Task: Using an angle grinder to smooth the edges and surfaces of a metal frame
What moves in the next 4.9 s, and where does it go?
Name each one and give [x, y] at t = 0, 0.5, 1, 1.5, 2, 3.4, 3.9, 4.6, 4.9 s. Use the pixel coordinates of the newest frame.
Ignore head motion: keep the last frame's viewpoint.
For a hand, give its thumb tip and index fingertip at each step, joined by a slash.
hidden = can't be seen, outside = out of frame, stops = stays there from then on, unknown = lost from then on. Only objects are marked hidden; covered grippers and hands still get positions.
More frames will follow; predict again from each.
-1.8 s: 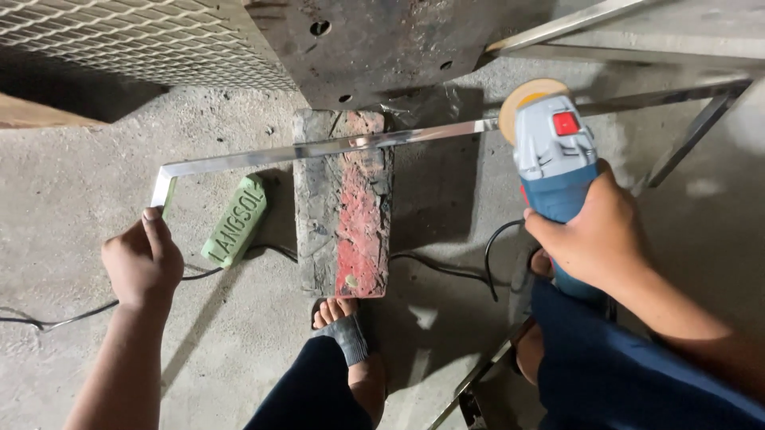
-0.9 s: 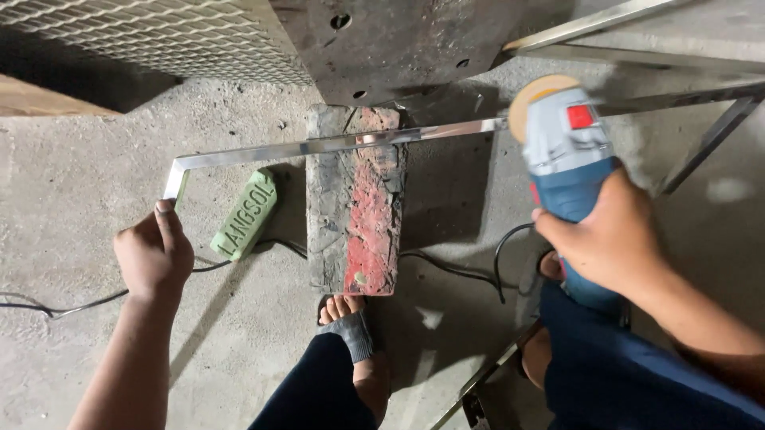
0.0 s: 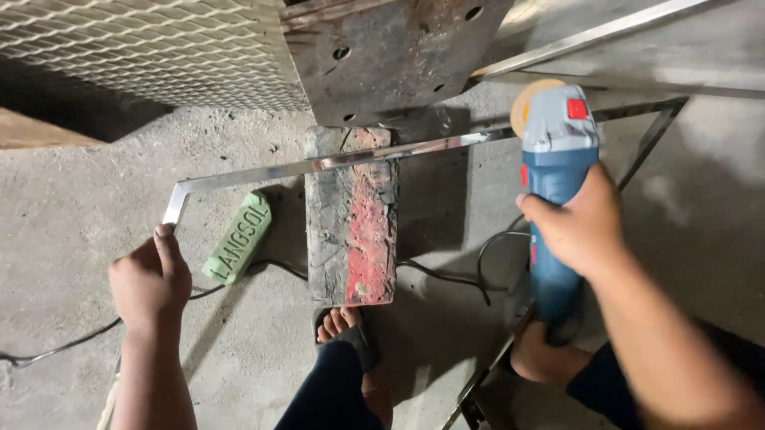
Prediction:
blue and silver angle grinder: [559, 167] [526, 189] [518, 191] [509, 210] [500, 195] [507, 184] [472, 193] [433, 197] [445, 190]
right hand: [525, 198]/[552, 178] [493, 211]/[527, 192] [483, 210]/[514, 197] [474, 230]/[503, 213] [467, 216]/[502, 193] [470, 208]/[504, 189] [441, 215]/[474, 195] [400, 222]/[431, 197] [410, 219]/[440, 198]

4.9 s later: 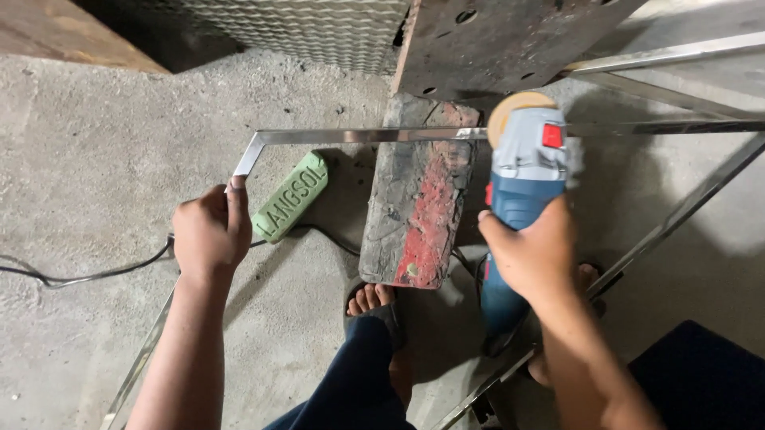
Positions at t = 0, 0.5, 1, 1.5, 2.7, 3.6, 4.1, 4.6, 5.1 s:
blue and silver angle grinder: [527, 190] [475, 187] [453, 189] [523, 188] [487, 199] [482, 208] [478, 207] [485, 190] [485, 195]
right hand: [485, 214]/[517, 197] [438, 214]/[472, 206] [423, 214]/[462, 204] [480, 212]/[509, 202] [448, 225]/[483, 197] [443, 223]/[482, 201] [437, 231]/[471, 213] [451, 212]/[484, 195] [449, 215]/[489, 206]

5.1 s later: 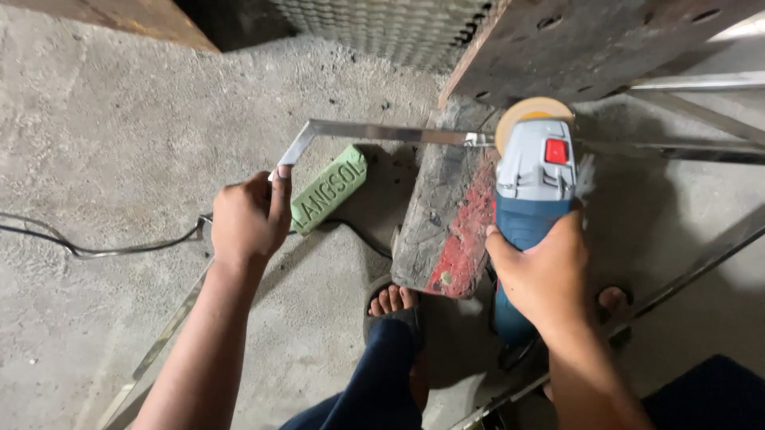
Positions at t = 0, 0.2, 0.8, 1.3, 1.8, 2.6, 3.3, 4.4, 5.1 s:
blue and silver angle grinder: [534, 210] [526, 208] [554, 205] [544, 208] [611, 209] [552, 210] [581, 216] [622, 223] [648, 219]
left hand: [285, 169]/[278, 210] [287, 171]/[275, 208] [286, 171]/[276, 208] [285, 170]/[275, 209] [281, 171]/[273, 214] [279, 173]/[272, 214] [283, 175]/[273, 214] [283, 173]/[270, 219] [412, 227]/[409, 197]
right hand: [494, 227]/[536, 221] [479, 224]/[523, 220] [506, 226]/[542, 211] [504, 227]/[541, 216] [557, 228]/[589, 214] [517, 227]/[556, 213] [531, 229]/[569, 218] [572, 233]/[604, 217] [583, 234]/[604, 233]

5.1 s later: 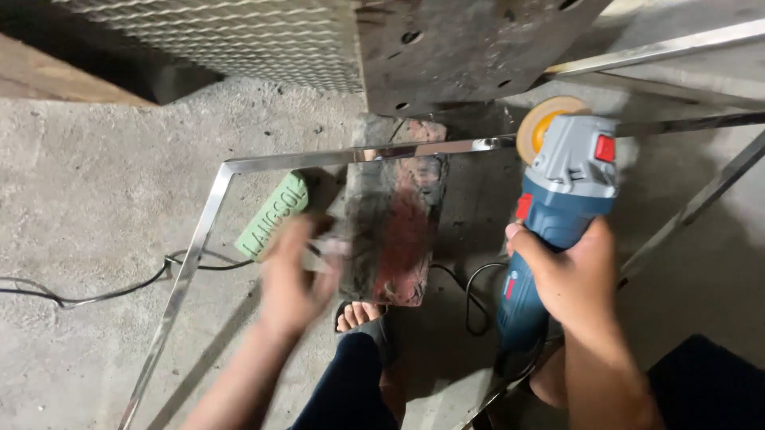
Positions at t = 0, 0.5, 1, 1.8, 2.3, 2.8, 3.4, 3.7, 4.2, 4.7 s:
blue and silver angle grinder: [565, 207] [538, 214] [520, 222] [528, 208] [518, 208] [530, 198] [520, 199] [499, 212] [497, 212] [491, 208]
left hand: [337, 244]/[331, 216] [509, 329]/[486, 269] [507, 334]/[480, 281] [508, 321]/[478, 273] [502, 333]/[472, 291] [498, 328]/[492, 265] [499, 327]/[501, 271] [484, 331]/[469, 294] [482, 328]/[468, 295] [476, 328]/[474, 265]
right hand: [507, 229]/[528, 226] [497, 225]/[539, 197] [477, 241]/[485, 221] [481, 230]/[487, 221] [476, 239]/[480, 225] [484, 227]/[491, 210] [475, 229]/[481, 215] [458, 243]/[462, 221] [454, 242]/[459, 223] [449, 239]/[454, 229]

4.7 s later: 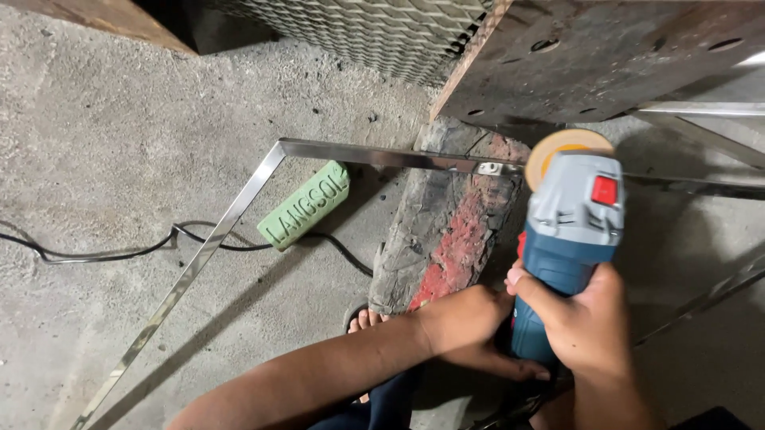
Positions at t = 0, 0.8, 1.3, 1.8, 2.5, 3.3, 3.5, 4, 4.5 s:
blue and silver angle grinder: [568, 248] [566, 261] [541, 259] [531, 252] [511, 242] [560, 248] [557, 252] [516, 253] [506, 251]
left hand: [533, 376]/[529, 301] [515, 384]/[490, 328] [517, 379]/[510, 334] [518, 378]/[501, 305] [518, 368]/[506, 296] [525, 378]/[504, 301] [524, 377]/[501, 310] [520, 370]/[515, 307] [517, 369]/[511, 302]
right hand: [514, 272]/[521, 262] [509, 279]/[511, 280] [494, 280]/[500, 261] [488, 279]/[501, 268] [473, 270]/[494, 271] [506, 270]/[510, 252] [503, 277]/[506, 262] [480, 275]/[499, 257] [474, 273]/[500, 245]

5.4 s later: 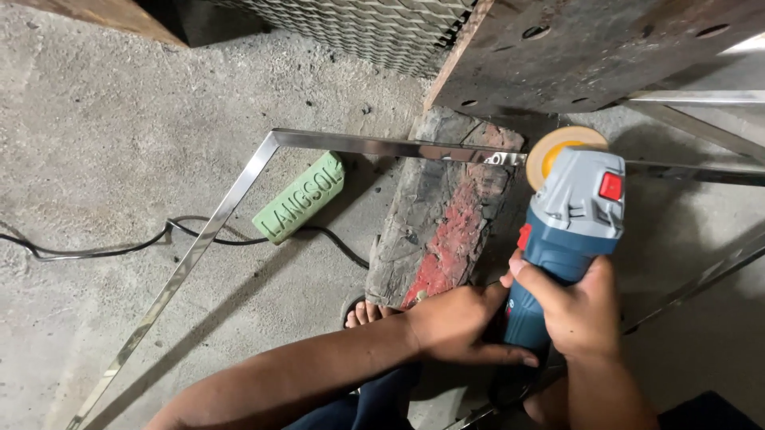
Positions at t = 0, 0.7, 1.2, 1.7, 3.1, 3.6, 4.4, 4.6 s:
blue and silver angle grinder: [570, 240] [555, 243] [564, 244] [571, 239] [492, 241] [563, 236] [527, 236] [612, 238]
left hand: [525, 365]/[500, 296] [522, 359]/[497, 304] [526, 361]/[504, 296] [522, 360]/[516, 280] [509, 352]/[490, 285] [522, 360]/[503, 285] [518, 358]/[498, 272] [560, 355]/[527, 292]
right hand: [514, 261]/[521, 256] [504, 262]/[512, 243] [511, 263]/[517, 254] [516, 257]/[521, 250] [465, 266]/[491, 228] [506, 257]/[511, 246] [490, 258]/[511, 239] [551, 252]/[560, 248]

